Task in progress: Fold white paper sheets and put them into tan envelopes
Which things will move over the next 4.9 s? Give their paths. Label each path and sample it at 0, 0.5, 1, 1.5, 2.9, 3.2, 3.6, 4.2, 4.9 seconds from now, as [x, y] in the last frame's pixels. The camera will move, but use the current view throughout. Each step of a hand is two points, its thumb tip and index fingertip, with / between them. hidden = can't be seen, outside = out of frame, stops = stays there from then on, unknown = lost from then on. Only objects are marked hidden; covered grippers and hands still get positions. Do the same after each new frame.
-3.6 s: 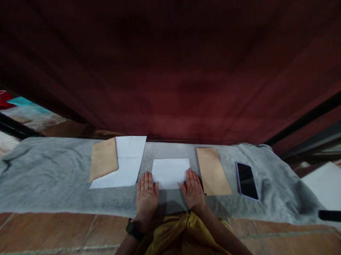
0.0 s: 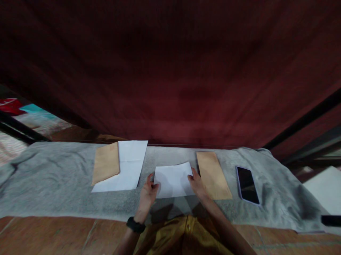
left hand: [158, 184]/[154, 174] [159, 182]/[159, 172] [166, 180]/[164, 169] [166, 178]/[161, 168] [160, 186]/[156, 174] [166, 191]/[166, 178] [175, 202]/[175, 187] [172, 210]/[169, 189] [171, 189]/[170, 176]
right hand: [190, 175]/[189, 164] [183, 176]/[183, 166] [176, 177]/[177, 167] [181, 176]/[187, 166] [180, 181]/[185, 169] [181, 181]/[185, 169] [177, 201]/[176, 185] [182, 202]/[183, 185] [177, 188]/[177, 174]

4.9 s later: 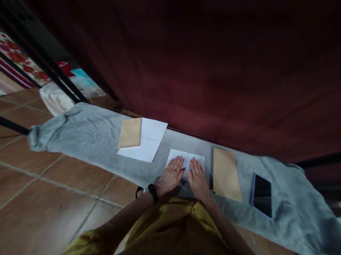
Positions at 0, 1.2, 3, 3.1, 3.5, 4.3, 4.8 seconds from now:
right hand: [188, 173]/[191, 161] [195, 162]/[201, 154] [202, 172]/[202, 166] [202, 174]/[203, 168] [190, 166]/[187, 157] [192, 162]/[195, 153] [182, 158]/[183, 151]

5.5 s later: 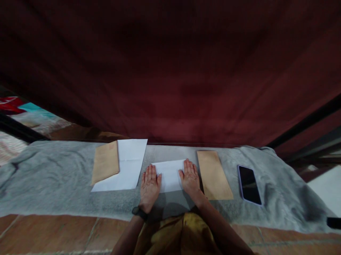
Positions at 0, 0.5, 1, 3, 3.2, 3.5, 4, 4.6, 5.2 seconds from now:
left hand: [159, 176]/[154, 166] [174, 185]/[171, 173] [166, 187]/[165, 174] [159, 184]/[160, 170] [153, 181]/[156, 168] [163, 179]/[162, 168] [168, 184]/[163, 172] [167, 186]/[161, 174] [161, 172]/[162, 164]
right hand: [181, 171]/[185, 162] [182, 171]/[185, 162] [174, 185]/[175, 173] [193, 179]/[193, 171] [193, 181]/[194, 170] [176, 183]/[174, 172] [180, 178]/[182, 167] [173, 187]/[174, 174] [179, 185]/[182, 172]

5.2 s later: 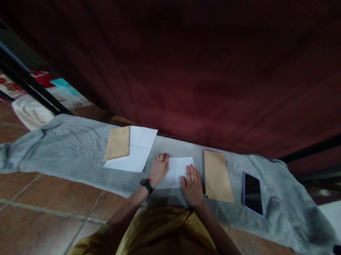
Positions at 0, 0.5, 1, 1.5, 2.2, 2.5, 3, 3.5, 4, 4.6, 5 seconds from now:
left hand: [167, 163]/[169, 156] [161, 166]/[159, 169] [155, 170]/[160, 174] [162, 170]/[161, 161] [171, 172]/[174, 164] [175, 178]/[180, 166] [166, 173]/[165, 162] [189, 171]/[190, 162] [175, 171]/[177, 161] [170, 172]/[167, 161] [178, 177]/[180, 167]
right hand: [183, 178]/[187, 166] [188, 179]/[185, 167] [189, 182]/[181, 176] [187, 172]/[189, 164] [187, 173]/[188, 165] [176, 177]/[178, 165] [182, 178]/[188, 167] [184, 179]/[186, 168] [182, 173]/[183, 163] [184, 171]/[188, 161] [189, 172]/[189, 163]

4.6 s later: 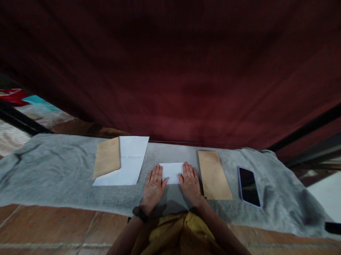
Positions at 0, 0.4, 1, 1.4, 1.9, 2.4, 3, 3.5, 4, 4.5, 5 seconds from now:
folded white paper sheet: [172, 174] [171, 173] [171, 173] [163, 166] [171, 172] [174, 177] stops
left hand: [166, 179]/[162, 168] [175, 183]/[176, 172] [179, 181]/[185, 177] [158, 169]/[154, 171] [163, 181]/[161, 180] [161, 183]/[162, 177] [170, 182]/[173, 168] [166, 179]/[162, 168] [175, 187]/[174, 174] [179, 194]/[179, 178] [180, 197]/[177, 179]
right hand: [180, 176]/[183, 165] [185, 176]/[184, 166] [190, 174]/[188, 166] [186, 173]/[185, 166] [183, 172]/[181, 171] [187, 179]/[187, 170] [174, 181]/[172, 170] [181, 178]/[183, 167] [183, 179]/[186, 168] [177, 187]/[177, 174] [179, 190]/[181, 176]

